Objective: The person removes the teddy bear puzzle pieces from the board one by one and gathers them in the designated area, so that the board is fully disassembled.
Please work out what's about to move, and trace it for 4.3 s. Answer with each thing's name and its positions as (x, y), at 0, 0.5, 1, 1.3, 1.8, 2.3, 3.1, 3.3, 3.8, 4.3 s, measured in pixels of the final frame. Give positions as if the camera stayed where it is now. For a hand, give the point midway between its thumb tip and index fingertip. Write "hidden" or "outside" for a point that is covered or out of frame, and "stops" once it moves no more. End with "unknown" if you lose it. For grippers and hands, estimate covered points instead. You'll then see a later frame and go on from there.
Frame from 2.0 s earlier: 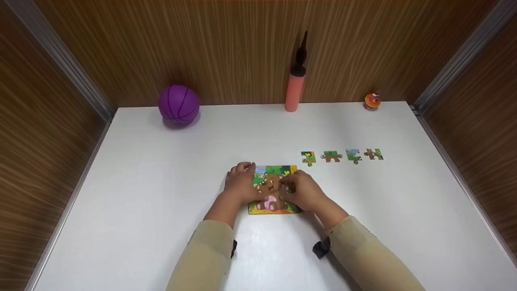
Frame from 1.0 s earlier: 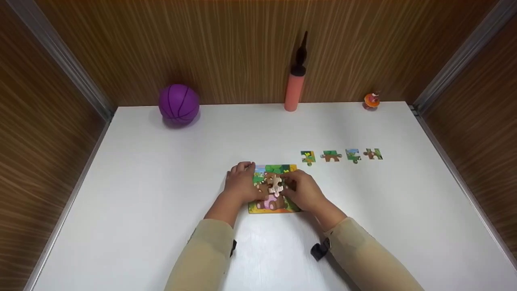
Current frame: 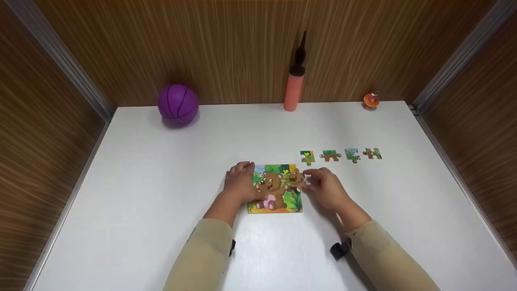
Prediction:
brown bear-face puzzle piece: (297, 182) (309, 180) stops
right hand: (308, 178) (319, 178) (321, 179) (322, 179) (322, 178) (317, 177) (289, 185) (282, 187) (275, 188) (272, 186)

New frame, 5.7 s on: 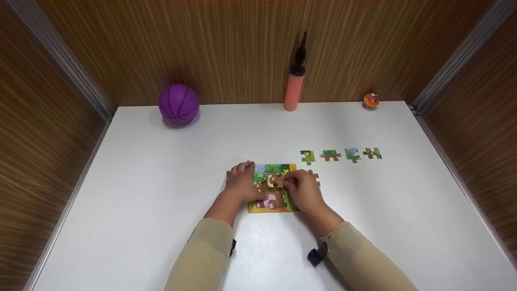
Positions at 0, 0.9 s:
bear-arm puzzle piece with pale green edge: (275, 180) (312, 179)
right hand: (290, 179) (328, 176)

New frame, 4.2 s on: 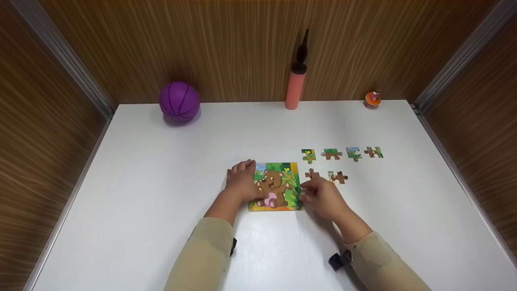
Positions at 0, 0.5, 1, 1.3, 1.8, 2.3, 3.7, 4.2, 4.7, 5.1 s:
green leafy corner puzzle piece: (292, 198) (292, 198) (292, 199) (291, 198) (291, 197) (292, 196) (346, 181) (361, 179) stops
right hand: (306, 190) (299, 197) (299, 198) (299, 198) (299, 198) (301, 199) (356, 180) (370, 177) stops

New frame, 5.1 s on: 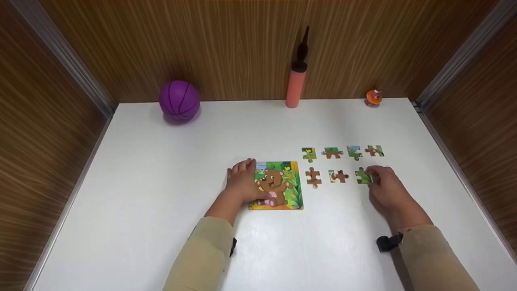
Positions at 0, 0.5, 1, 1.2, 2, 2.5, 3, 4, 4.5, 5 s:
pink and brown bear-belly puzzle piece: (276, 199) (276, 199) (276, 199) (276, 199) (276, 199) (276, 199) (274, 199) (275, 198) (276, 197) (290, 193)
right hand: (373, 174) (370, 175) (345, 182) (332, 184) (289, 195) (284, 194) (284, 195) (284, 196) (287, 193) (301, 191)

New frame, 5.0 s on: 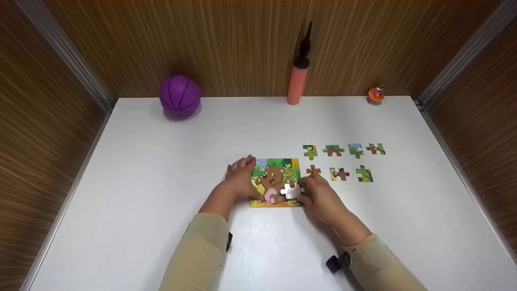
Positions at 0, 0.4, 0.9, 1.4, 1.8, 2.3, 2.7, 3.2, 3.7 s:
pink and brown bear-belly puzzle piece: (291, 191) (305, 189) (332, 180) (358, 177) (377, 176) (387, 174) (386, 174) (387, 174) hidden
right hand: (302, 188) (316, 185) (345, 177) (368, 173) (385, 172) (397, 171) (396, 170) (396, 169) (368, 170)

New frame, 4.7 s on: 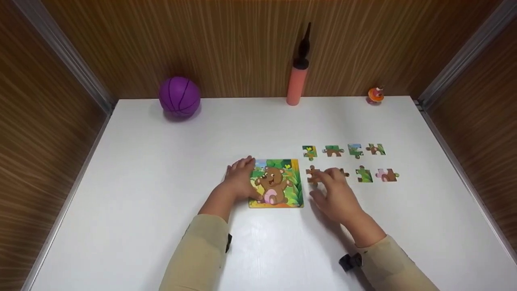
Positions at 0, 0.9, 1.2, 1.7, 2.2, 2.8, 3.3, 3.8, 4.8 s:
yellow bear-foot corner puzzle piece: (258, 197) (258, 197) (258, 197) (259, 196) (261, 195) (260, 193) (264, 195) (293, 199) (318, 202)
right hand: (316, 180) (277, 193) (272, 195) (272, 195) (274, 193) (272, 194) (280, 194) (302, 201) (329, 202)

